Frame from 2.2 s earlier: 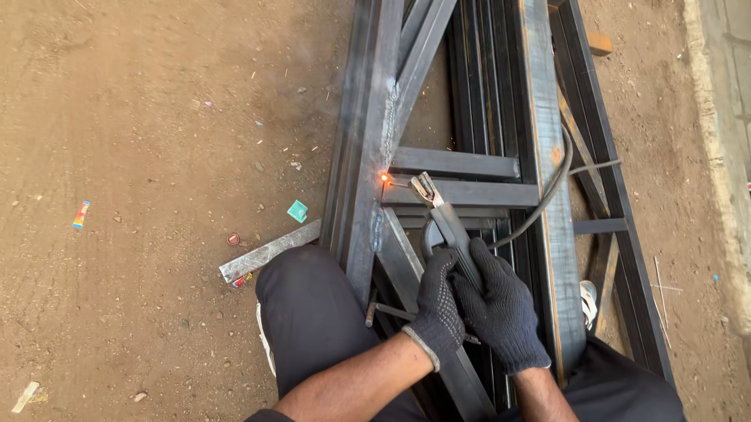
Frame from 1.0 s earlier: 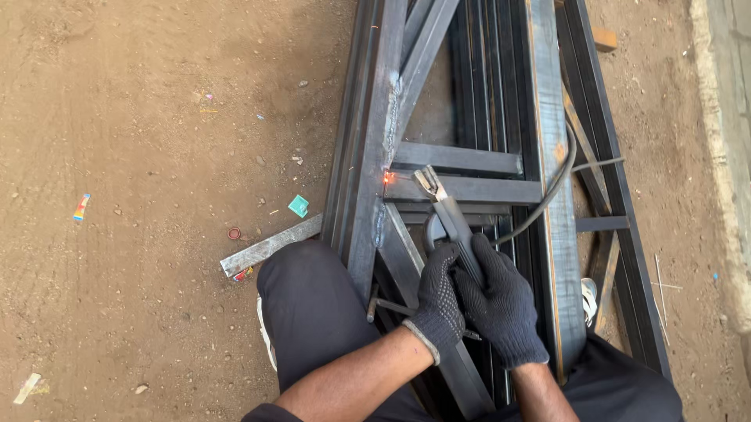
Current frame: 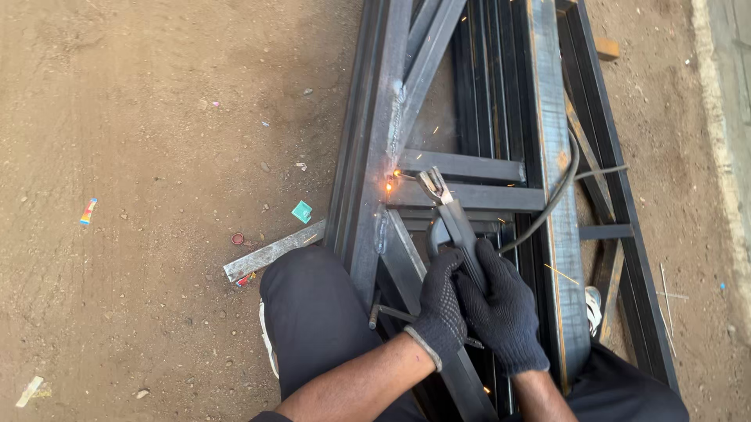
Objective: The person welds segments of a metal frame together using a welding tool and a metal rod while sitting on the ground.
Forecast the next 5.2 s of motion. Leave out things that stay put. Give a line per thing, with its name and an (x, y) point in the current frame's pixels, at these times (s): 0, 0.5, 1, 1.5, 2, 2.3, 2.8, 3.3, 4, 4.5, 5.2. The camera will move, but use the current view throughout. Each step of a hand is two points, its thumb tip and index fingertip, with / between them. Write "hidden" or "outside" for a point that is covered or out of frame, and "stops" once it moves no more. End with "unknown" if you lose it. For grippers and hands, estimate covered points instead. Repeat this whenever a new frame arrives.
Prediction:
left hand: (455, 254)/(469, 254) (447, 250)/(465, 252) (447, 248)/(463, 250) (450, 250)/(463, 250) (447, 250)/(464, 253) (444, 249)/(464, 251) (442, 244)/(472, 259) (445, 247)/(462, 248) (450, 257)/(464, 258) stops

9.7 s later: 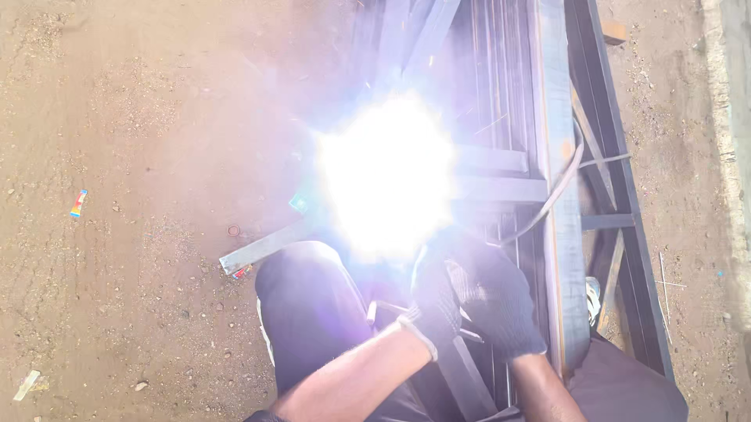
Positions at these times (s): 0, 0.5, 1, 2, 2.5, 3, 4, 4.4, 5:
left hand: (442, 244)/(466, 240) (442, 241)/(459, 241) (439, 242)/(456, 242) (440, 244)/(457, 243) (438, 243)/(454, 241) (442, 248)/(459, 250) (444, 242)/(458, 244) (439, 233)/(460, 234) (438, 229)/(454, 227)
right hand: (451, 267)/(472, 230) (451, 270)/(471, 232) (449, 270)/(467, 231) (450, 270)/(469, 232) (448, 271)/(467, 233) (451, 274)/(465, 235) (450, 267)/(473, 229) (447, 258)/(471, 225) (443, 254)/(466, 219)

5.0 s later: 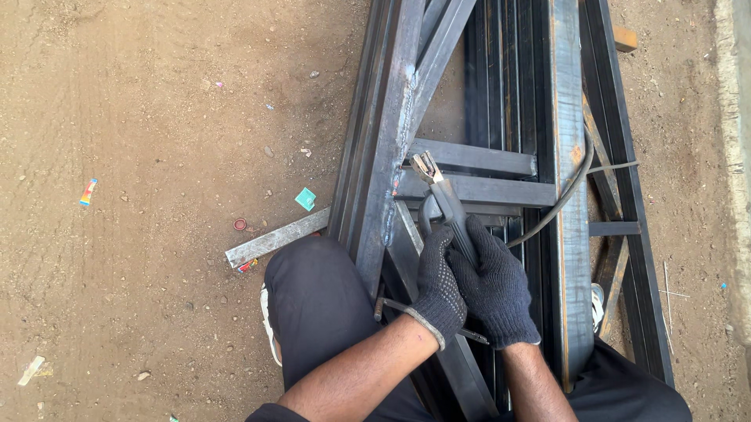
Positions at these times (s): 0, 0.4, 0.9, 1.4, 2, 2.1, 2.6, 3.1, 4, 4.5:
welding electrode holder with cable: (449, 203) (449, 201) (453, 198) (447, 200) (446, 200) (446, 200) (450, 206) (447, 205) (468, 214) (712, 247)
left hand: (445, 230)/(461, 229) (446, 227)/(463, 229) (445, 231)/(462, 228) (439, 229)/(454, 227) (440, 227)/(458, 226) (441, 227)/(460, 226) (446, 234)/(461, 232) (442, 234)/(462, 233) (445, 241)/(455, 246) (483, 281)/(475, 274)
right hand: (451, 255)/(474, 221) (448, 253)/(473, 219) (451, 253)/(475, 217) (447, 251)/(472, 217) (446, 250)/(470, 215) (447, 251)/(471, 216) (451, 258)/(475, 224) (449, 257)/(471, 221) (475, 269)/(499, 235) (687, 286)/(717, 273)

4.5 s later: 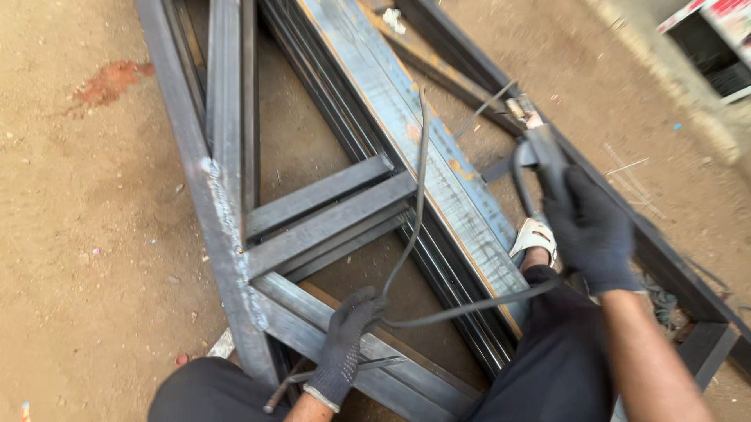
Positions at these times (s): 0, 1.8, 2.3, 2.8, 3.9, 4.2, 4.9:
T-shaped metal rod chipping hammer: (315, 374) (280, 321) hidden hidden hidden hidden hidden
left hand: (368, 304)/(374, 294) (249, 321)/(272, 322) (317, 319)/(326, 319) (367, 288)/(376, 292) (355, 287)/(363, 293) (334, 313)/(343, 318) (330, 324)/(340, 329)

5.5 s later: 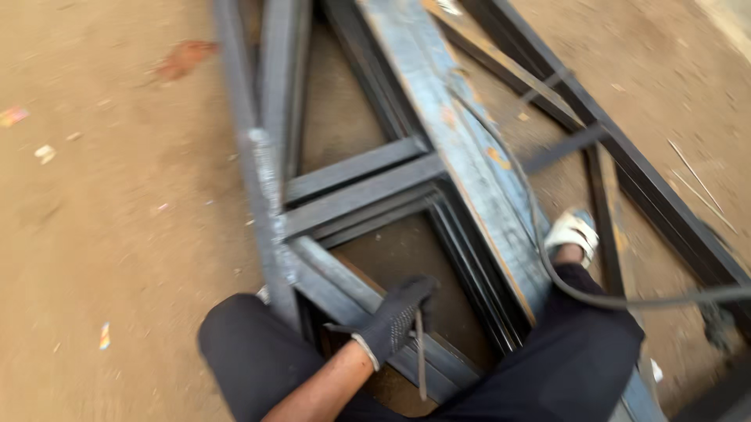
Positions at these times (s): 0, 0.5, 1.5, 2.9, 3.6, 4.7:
welding electrode holder with cable: hidden (536, 206) (587, 219) (510, 220) (502, 219) (504, 215)
left hand: (433, 282)/(435, 290) (429, 295)/(428, 302) (421, 287)/(417, 285) (458, 304)/(463, 289) (459, 304)/(460, 290) (455, 299)/(452, 285)
right hand: (591, 180)/(617, 154) (533, 231)/(547, 217) (590, 249)/(613, 231) (509, 257)/(526, 238) stops

